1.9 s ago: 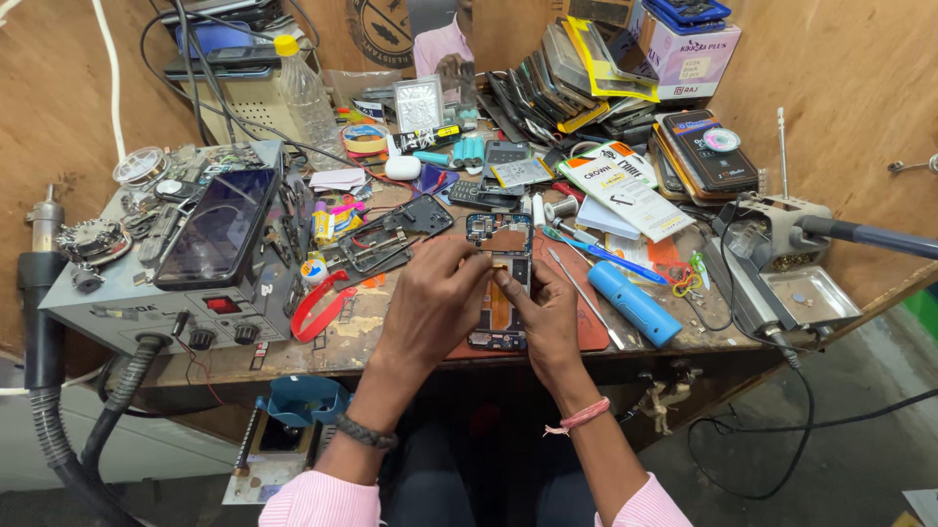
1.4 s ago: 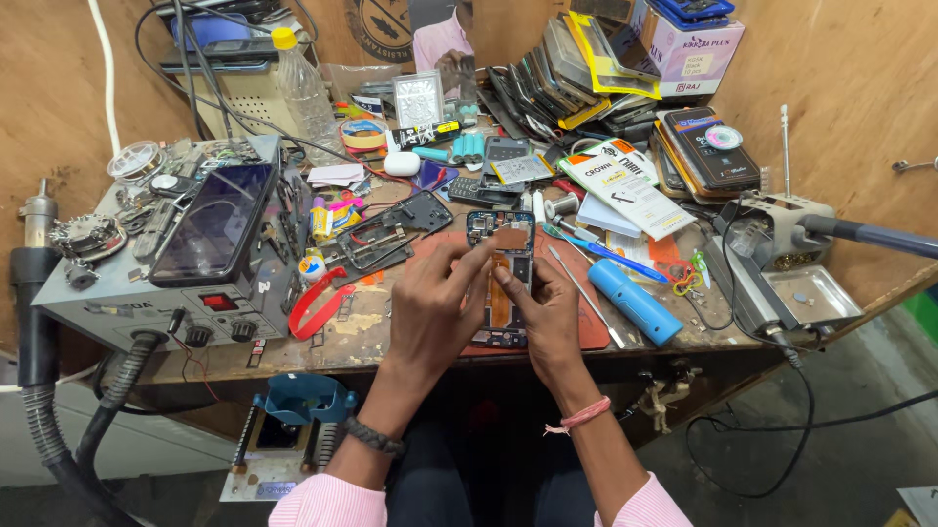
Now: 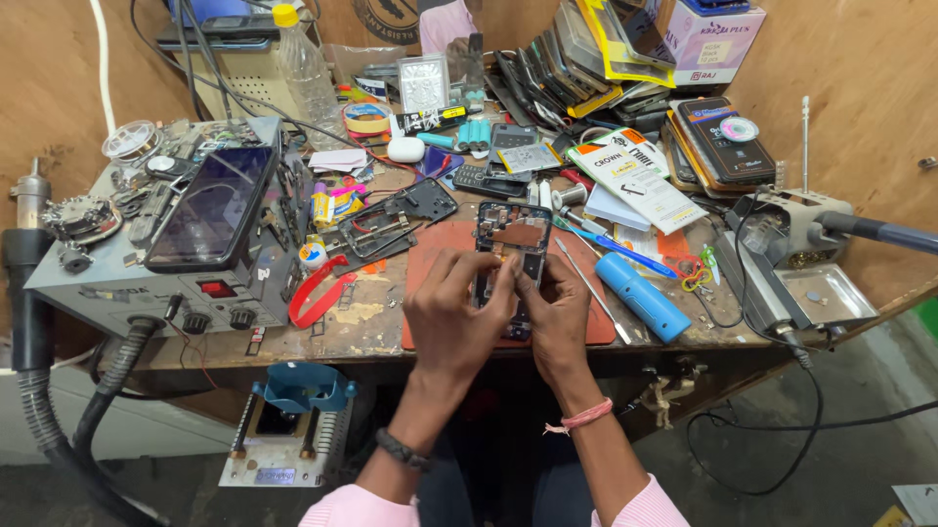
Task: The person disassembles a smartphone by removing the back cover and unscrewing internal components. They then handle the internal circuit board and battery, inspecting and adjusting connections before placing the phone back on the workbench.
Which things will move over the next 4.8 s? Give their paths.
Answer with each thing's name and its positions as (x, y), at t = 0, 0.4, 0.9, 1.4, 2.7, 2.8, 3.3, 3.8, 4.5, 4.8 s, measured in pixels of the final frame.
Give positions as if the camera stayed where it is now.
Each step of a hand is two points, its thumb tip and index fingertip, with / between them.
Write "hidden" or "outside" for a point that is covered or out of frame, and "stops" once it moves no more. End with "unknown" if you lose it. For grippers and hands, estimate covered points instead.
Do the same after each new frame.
left hand: (511, 260)/(495, 261) (521, 263)/(501, 254) (522, 265)/(504, 259) (502, 259)/(505, 264) (509, 237)/(503, 234) (508, 237)/(500, 233) (505, 243)/(500, 233) (500, 245)/(497, 234) (502, 250)/(495, 236) (495, 253)/(495, 236)

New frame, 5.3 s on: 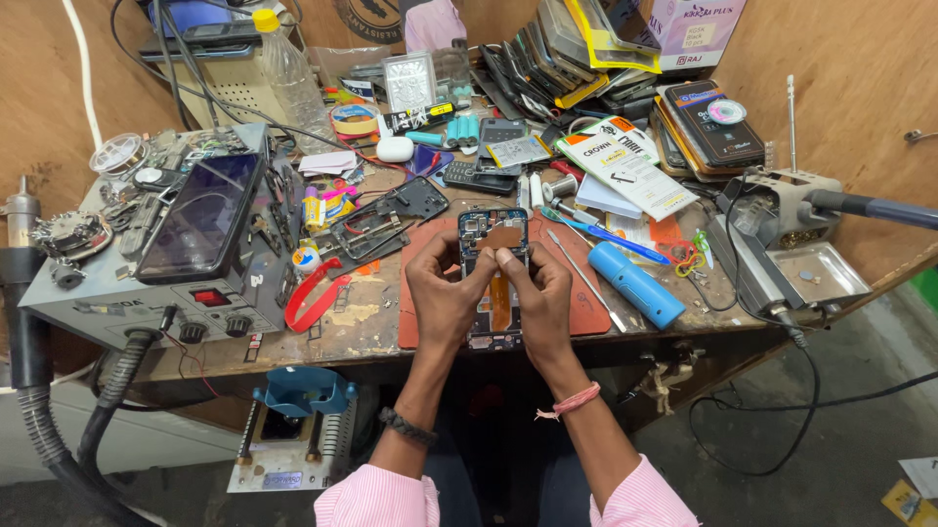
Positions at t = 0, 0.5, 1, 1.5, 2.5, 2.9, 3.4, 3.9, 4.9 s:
right hand: (505, 254)/(495, 258) (507, 253)/(499, 261) (514, 260)/(501, 263) (507, 260)/(495, 258) (501, 263)/(495, 258) (506, 258)/(498, 257) (501, 267)/(494, 257) stops

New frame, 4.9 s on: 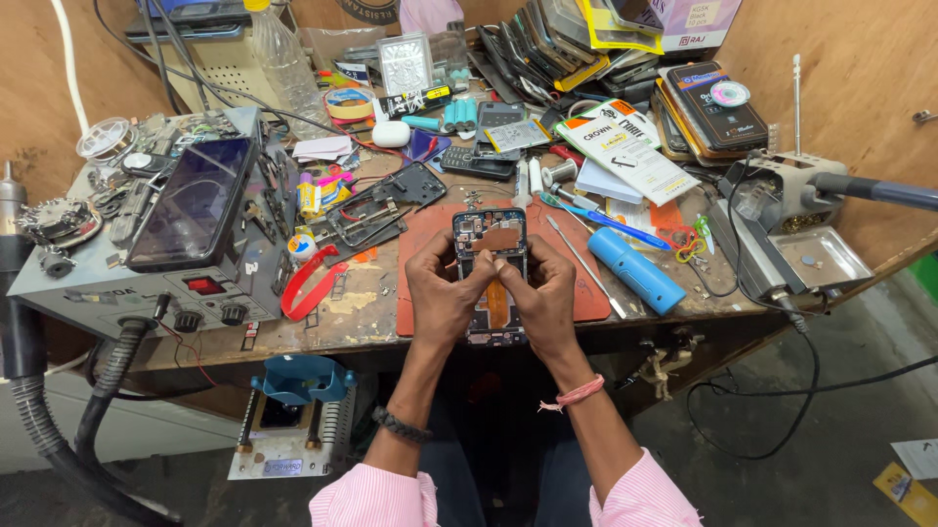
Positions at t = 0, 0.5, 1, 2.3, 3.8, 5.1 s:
opened smartphone: (492, 277) (495, 277) (495, 278) (489, 261) (555, 232) (522, 248)
white and yellow phone battery: (516, 135) (516, 135) (516, 135) (516, 135) (503, 101) (520, 259)
left hand: (491, 251)/(486, 241) (492, 254)/(485, 237) (479, 258)/(484, 235) (469, 233)/(468, 220) (493, 102)/(480, 90) (500, 254)/(491, 239)
right hand: (494, 261)/(494, 251) (503, 258)/(495, 252) (497, 252)/(493, 251) (500, 253)/(483, 244) (609, 220)/(544, 207) (537, 238)/(516, 225)

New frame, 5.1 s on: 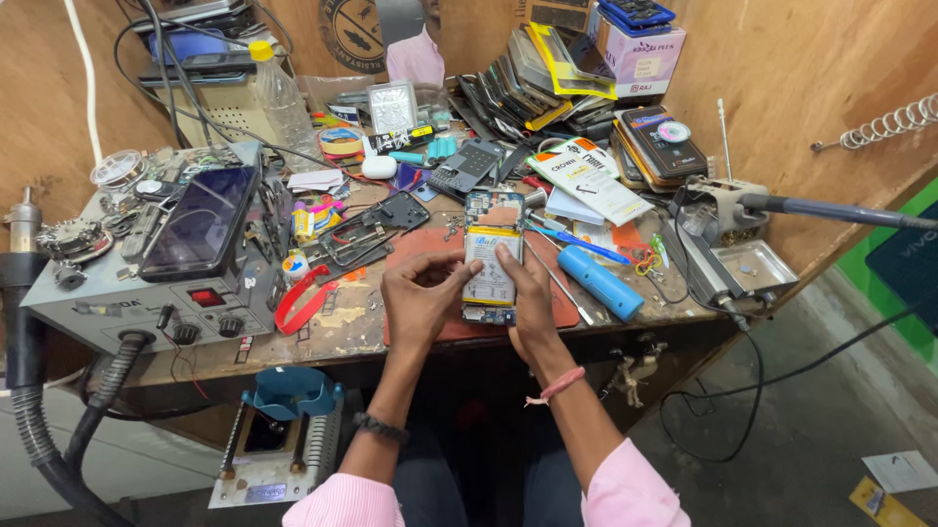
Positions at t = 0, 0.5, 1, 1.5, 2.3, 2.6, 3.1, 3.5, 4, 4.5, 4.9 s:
opened smartphone: (492, 258) (481, 252) (474, 260) (475, 257) (473, 259) (471, 257) (477, 252) (480, 248) (478, 249) (475, 254) (469, 256)
white and yellow phone battery: (491, 266) (480, 259) (474, 266) (476, 267) (474, 269) (473, 269) (476, 263) (479, 261) (478, 259) (475, 266) (471, 268)
left hand: (473, 263)/(465, 251) (442, 256)/(445, 252) (442, 239)/(449, 257) (463, 251)/(466, 246) (461, 261)/(469, 241) (463, 260)/(468, 238) (480, 279)/(448, 217) (463, 293)/(455, 223) (461, 293)/(455, 223) (473, 229)/(452, 199) (480, 225)/(470, 204)
right hand: (505, 248)/(487, 239) (489, 240)/(472, 233) (485, 250)/(470, 236) (488, 248)/(471, 233) (485, 253)/(469, 240) (485, 252)/(467, 243) (493, 244)/(475, 234) (510, 228)/(469, 232) (483, 251)/(467, 229) (478, 264)/(471, 236) (473, 266)/(467, 242)

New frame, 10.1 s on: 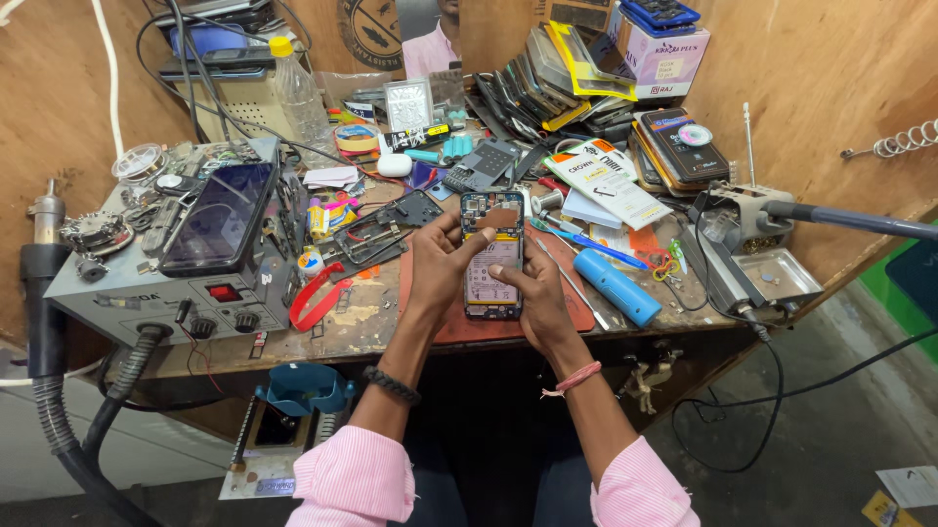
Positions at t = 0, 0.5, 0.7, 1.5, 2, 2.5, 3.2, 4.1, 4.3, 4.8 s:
right hand: (495, 269)/(492, 236) (503, 243)/(498, 225) (504, 243)/(498, 228) (500, 242)/(497, 229) (496, 240)/(494, 230) (500, 244)/(491, 234) (504, 241)/(499, 235) (506, 243)/(500, 233) (507, 251)/(498, 234) (500, 253)/(496, 240)

